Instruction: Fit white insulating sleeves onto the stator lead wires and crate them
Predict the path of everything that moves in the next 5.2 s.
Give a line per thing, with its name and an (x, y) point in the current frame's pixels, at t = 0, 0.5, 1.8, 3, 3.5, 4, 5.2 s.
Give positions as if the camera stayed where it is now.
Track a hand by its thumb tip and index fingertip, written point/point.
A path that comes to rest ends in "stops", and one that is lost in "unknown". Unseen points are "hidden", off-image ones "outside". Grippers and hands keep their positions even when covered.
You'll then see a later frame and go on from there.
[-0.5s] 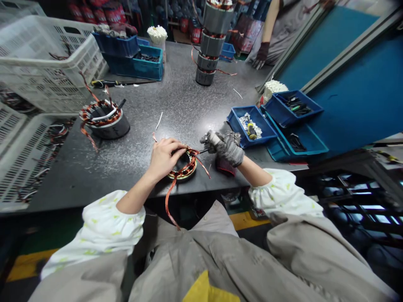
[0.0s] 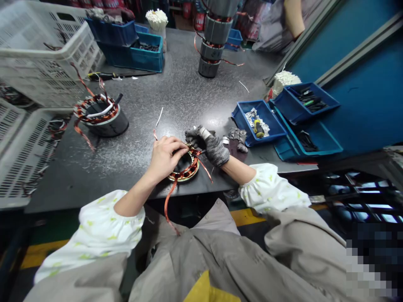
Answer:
copper-wound stator with orange lead wires: (184, 164) (184, 166) (184, 164) (185, 163) (185, 163) (184, 163) (175, 160)
thin dark hand tool: hidden hidden (210, 146) (200, 151) (197, 145) (182, 117) hidden
left hand: (186, 148)/(188, 151) (184, 148)/(186, 151) (186, 148)/(190, 147) (187, 148)/(191, 148) (186, 149)/(189, 148) (183, 146)/(187, 147) (175, 178)/(179, 168)
right hand: (194, 119)/(184, 133) (168, 123)/(169, 132) (210, 138)/(209, 151) (195, 147)/(204, 156) (188, 137)/(195, 150) (181, 121)/(174, 118) (179, 177)/(177, 168)

